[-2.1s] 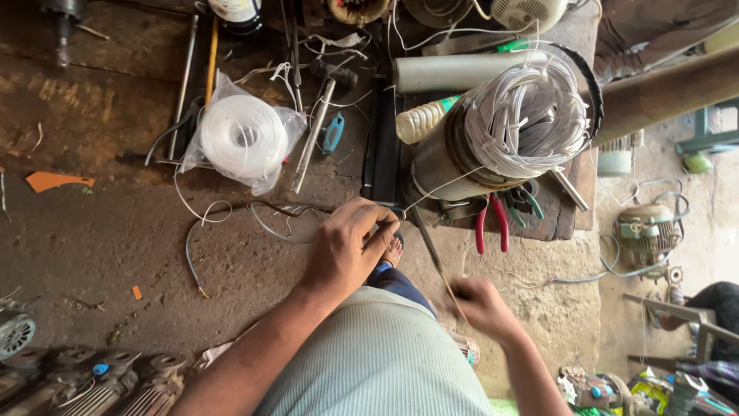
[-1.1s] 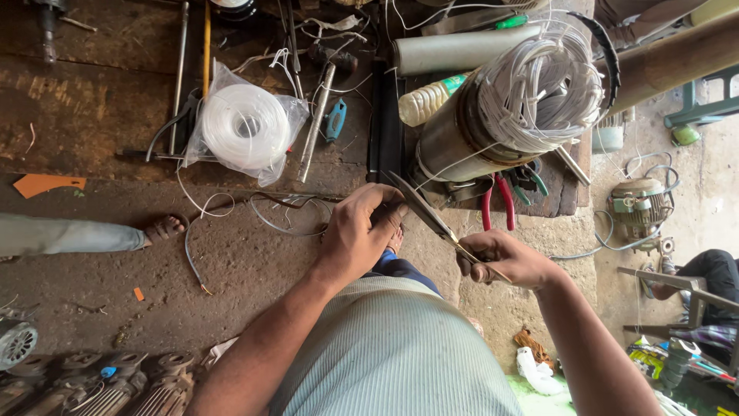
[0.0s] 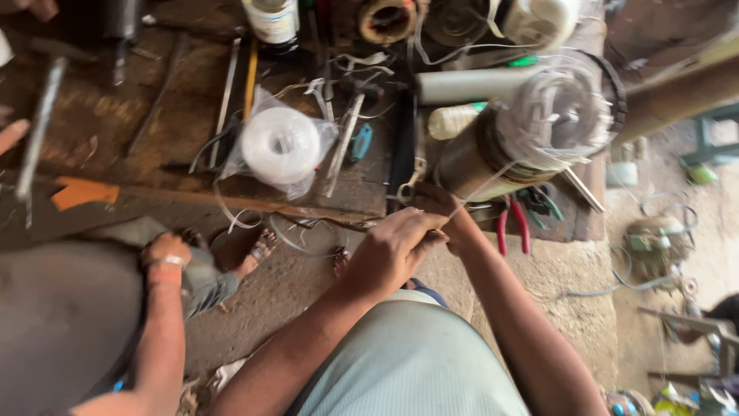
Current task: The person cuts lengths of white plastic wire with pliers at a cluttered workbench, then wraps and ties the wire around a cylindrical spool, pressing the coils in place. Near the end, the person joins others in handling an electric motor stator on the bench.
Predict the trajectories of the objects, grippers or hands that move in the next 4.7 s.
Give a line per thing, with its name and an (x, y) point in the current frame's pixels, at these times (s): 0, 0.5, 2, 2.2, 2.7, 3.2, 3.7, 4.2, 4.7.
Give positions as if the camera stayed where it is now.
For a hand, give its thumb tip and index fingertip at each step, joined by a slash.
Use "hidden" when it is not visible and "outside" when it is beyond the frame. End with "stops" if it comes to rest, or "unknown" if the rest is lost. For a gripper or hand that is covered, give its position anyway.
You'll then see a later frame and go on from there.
black electrical tape roll: (522, 187) hidden (574, 201) (612, 204) (550, 281) (509, 303) (458, 263) (450, 260) (427, 215)
dark cable with blue and yellow leads: (341, 223) (370, 224) (431, 222) (445, 237) (454, 266) (404, 262) (347, 257) (330, 238) (340, 230)
left hand: (443, 239)/(441, 219) (458, 251)/(458, 230) (478, 261)/(462, 238) (490, 273)/(483, 268) (540, 300)/(531, 280) (489, 296)/(483, 285) (443, 270)/(433, 239) (425, 254)/(430, 239) (418, 252)/(417, 238)
right hand: (422, 201)/(412, 188) (521, 223)/(495, 192) (581, 216)/(576, 202) (602, 218)/(607, 210) (564, 302)/(556, 291) (517, 325)/(520, 311) (464, 277)/(456, 257) (462, 283)/(452, 260) (444, 227)/(459, 186)

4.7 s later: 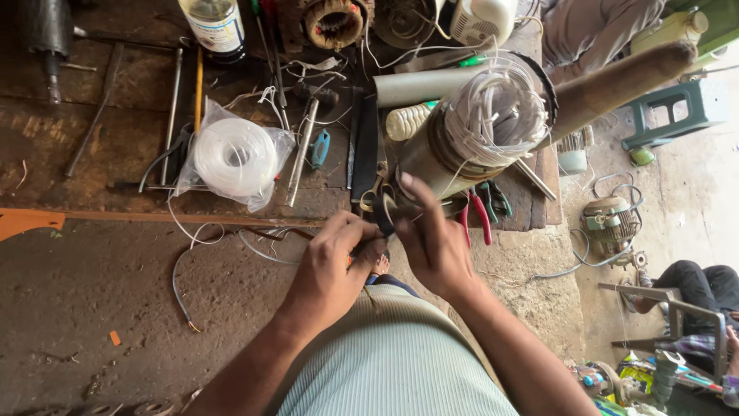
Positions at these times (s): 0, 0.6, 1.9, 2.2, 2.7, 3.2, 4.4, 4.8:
black electrical tape roll: (385, 211) (392, 216) (390, 210) (409, 212) (403, 210) (401, 202) (442, 268) (500, 183)
dark cable with blue and yellow leads: (300, 233) (301, 223) hidden (322, 234) (314, 233) (307, 236) (342, 224) (373, 216)
left hand: (379, 249)/(376, 235) (393, 221)/(380, 232) (380, 235)/(373, 230) (399, 240)/(399, 222) (411, 221)/(395, 228) (409, 238)/(400, 228) (418, 219)/(420, 227) (462, 215)/(452, 209)
right hand: (403, 222)/(413, 181) (414, 234)/(424, 218) (424, 247)/(441, 213) (429, 235)/(440, 225) (433, 234)/(442, 219) (441, 222)/(435, 200) (492, 279)/(470, 294) (508, 213)/(510, 192)

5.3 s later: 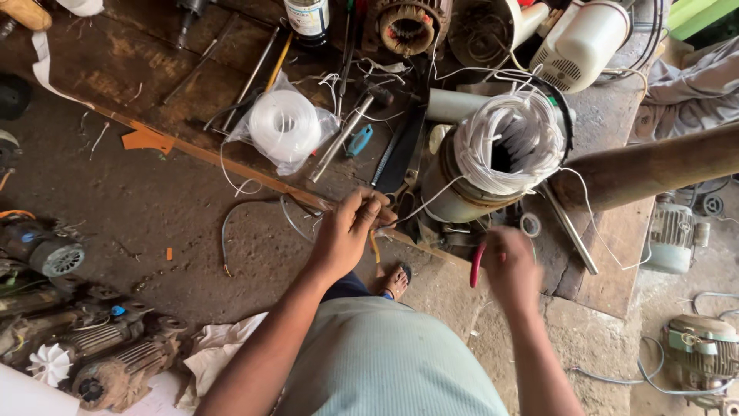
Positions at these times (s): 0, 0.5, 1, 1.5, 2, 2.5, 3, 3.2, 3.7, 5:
brass-handled scissors: (410, 179) (410, 179) (394, 205) (395, 288) (369, 265) (336, 227) (354, 233) (354, 234) (362, 235) (372, 242)
black rubber tape strip: (400, 150) (400, 150) (388, 152) (358, 135) (364, 96) (368, 92) (381, 97) (375, 106) (366, 170) (357, 216)
dark cable with blue and yellow leads: (309, 210) (284, 173) (90, 116) stops
left hand: (374, 204)/(382, 206) (374, 153)/(371, 137) (365, 146)/(358, 146) (326, 141)/(331, 123) (294, 115)/(310, 94) (268, 115)/(281, 93) (282, 134)/(295, 99) (284, 137)/(296, 89) (291, 162)/(302, 106) (301, 179)/(313, 131)
right hand: (490, 241)/(490, 232) (376, 244)/(374, 217) (364, 218)/(379, 209) (365, 305)/(360, 314) (295, 302)/(321, 293) (230, 254)/(274, 253) (262, 267)/(293, 275) (262, 271)/(288, 275) (276, 262)/(294, 273) (278, 255)/(313, 231)

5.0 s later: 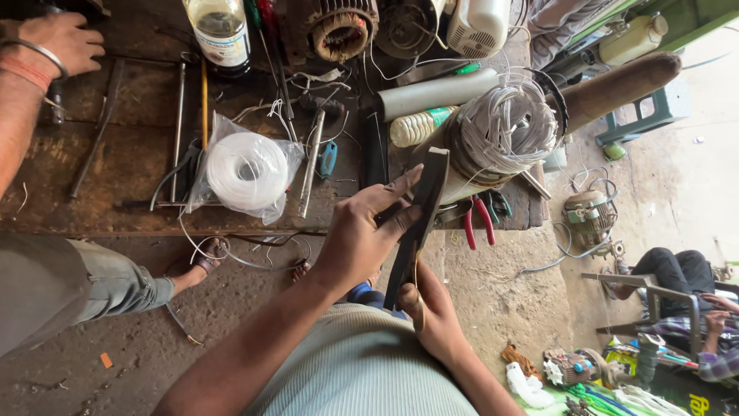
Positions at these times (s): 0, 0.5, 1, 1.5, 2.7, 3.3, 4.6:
brass-handled scissors: (420, 243) (418, 211) (391, 211) (371, 212) (349, 172) stops
black rubber tape strip: (416, 225) (400, 221) (332, 136) (362, 155) (444, 268) (543, 263) (578, 301)
left hand: (419, 215)/(418, 168) (403, 212)/(403, 164) (330, 136)/(326, 140) (340, 162)/(333, 155) (420, 275)/(424, 273) (545, 269)/(539, 268) (584, 303)/(573, 302)
right hand: (407, 291)/(398, 255) (406, 252)/(392, 243) (379, 246)/(372, 245) (365, 242)/(359, 251) (468, 266)/(462, 257) (552, 273)/(548, 259) (583, 305)/(585, 294)

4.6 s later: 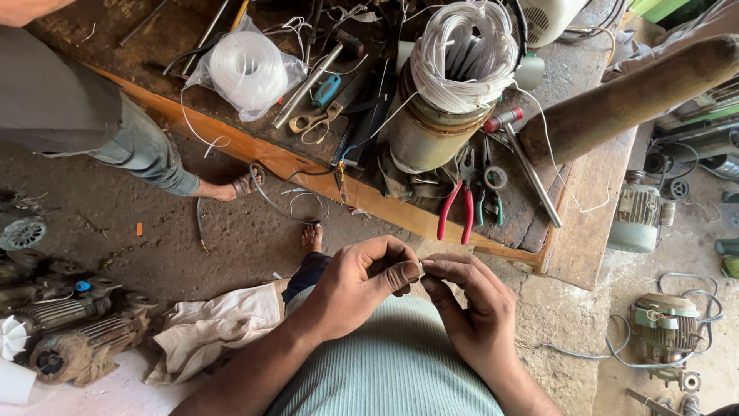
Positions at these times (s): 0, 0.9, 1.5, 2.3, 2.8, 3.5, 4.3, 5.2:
black rubber tape strip: (418, 269) (423, 272) (425, 272) (416, 271) (365, 243) (293, 179) (269, 179) (311, 187)
dark cable with blue and yellow leads: (312, 173) (312, 173) (312, 173) (312, 173) (312, 173) (312, 173) (312, 173) (273, 176)
left hand: (414, 267)/(415, 272) (423, 274)/(419, 275) (422, 271)/(422, 273) (407, 280)/(403, 266) (354, 257)/(361, 246) (285, 197)/(286, 174) (246, 202)/(248, 183) (260, 143)/(271, 144)
right hand: (428, 282)/(430, 265) (432, 282)/(436, 266) (434, 282)/(437, 266) (433, 277)/(432, 263) (381, 254)/(386, 232) (306, 194)/(305, 176) (288, 194)/(287, 186) (317, 190)/(326, 173)

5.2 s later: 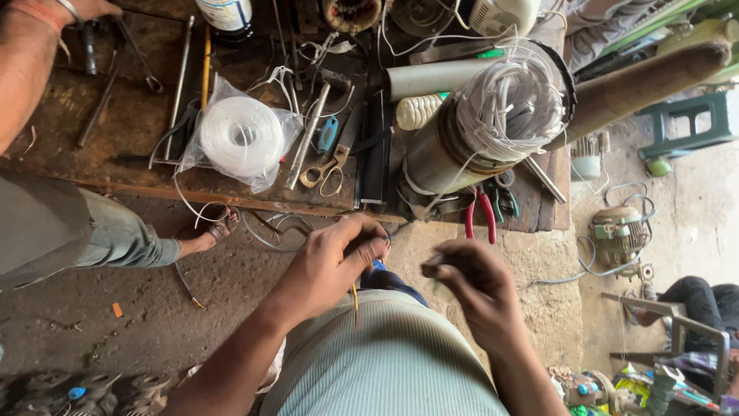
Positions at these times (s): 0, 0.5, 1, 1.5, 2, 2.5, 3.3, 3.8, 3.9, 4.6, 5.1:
black rubber tape strip: (432, 267) (407, 249) (407, 235) (386, 206) (398, 221) (396, 219) (383, 198) (380, 214) (381, 216) (404, 246) (395, 224)
dark cable with blue and yellow leads: (298, 228) (295, 240) (293, 231) (303, 228) (311, 221) stops
left hand: (382, 245)/(379, 237) (389, 252)/(389, 230) (382, 252)/(387, 240) (382, 257)/(382, 236) (396, 256)/(392, 234) (391, 251)/(380, 234) (388, 253)/(380, 235) (393, 258)/(390, 234) (394, 255)/(389, 237) (389, 254)/(388, 239) (395, 249)/(389, 238)
right hand: (443, 270)/(439, 249) (403, 252)/(395, 250) (426, 236)/(428, 228) (408, 214)/(404, 203) (396, 207)/(397, 197) (399, 224)/(397, 193) (398, 210)/(405, 184) (388, 208)/(396, 199) (390, 213)/(394, 201) (403, 237)/(397, 222) (414, 233)/(405, 206)

